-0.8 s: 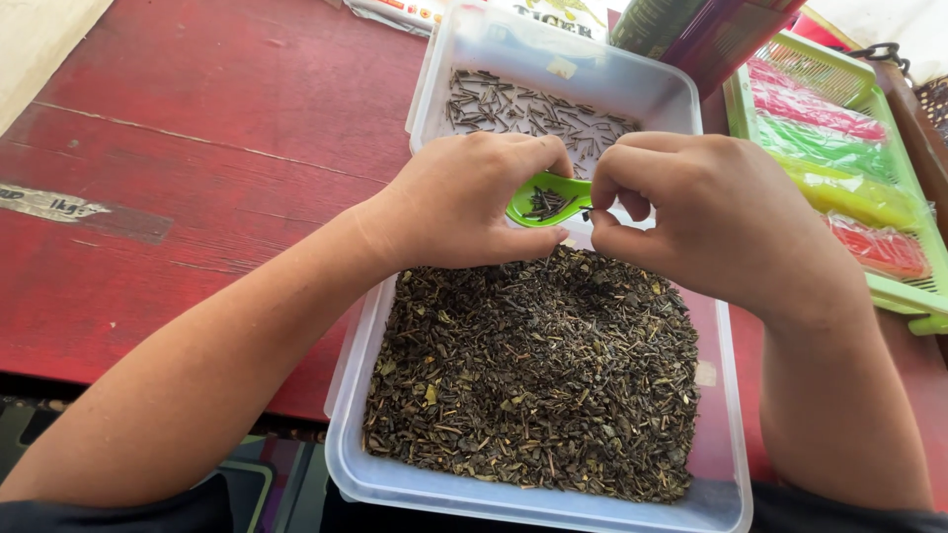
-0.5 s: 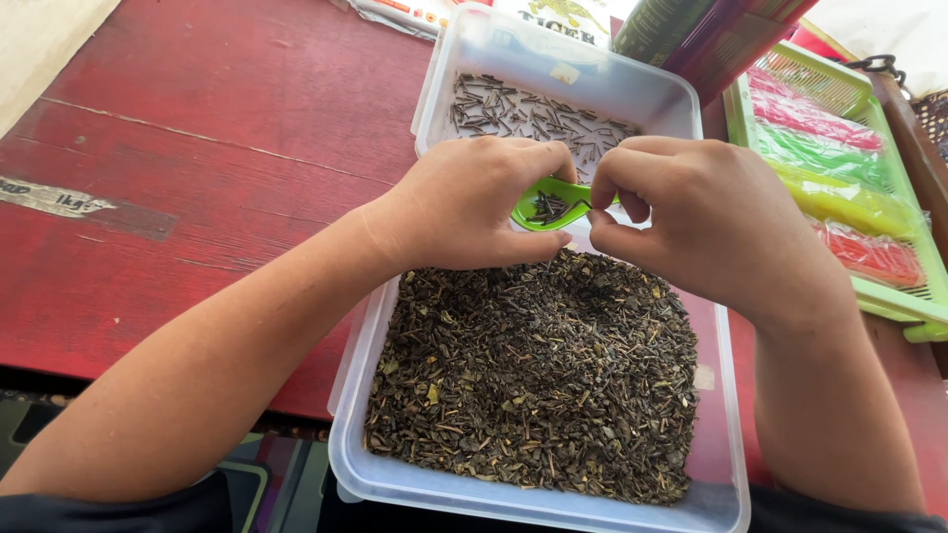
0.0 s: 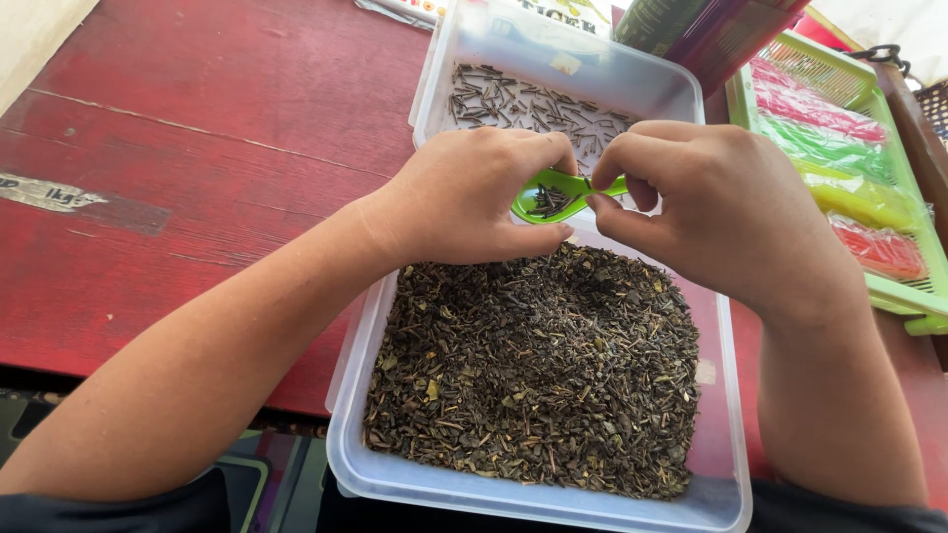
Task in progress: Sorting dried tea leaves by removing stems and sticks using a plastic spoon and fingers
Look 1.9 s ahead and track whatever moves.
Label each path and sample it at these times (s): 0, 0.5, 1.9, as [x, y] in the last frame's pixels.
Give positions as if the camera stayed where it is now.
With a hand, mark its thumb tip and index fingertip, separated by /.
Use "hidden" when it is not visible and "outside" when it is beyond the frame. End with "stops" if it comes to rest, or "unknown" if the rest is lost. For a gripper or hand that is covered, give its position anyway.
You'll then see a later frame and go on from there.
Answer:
right hand: [606, 200]/[606, 195] [599, 200]/[607, 195] [584, 197]/[590, 178]

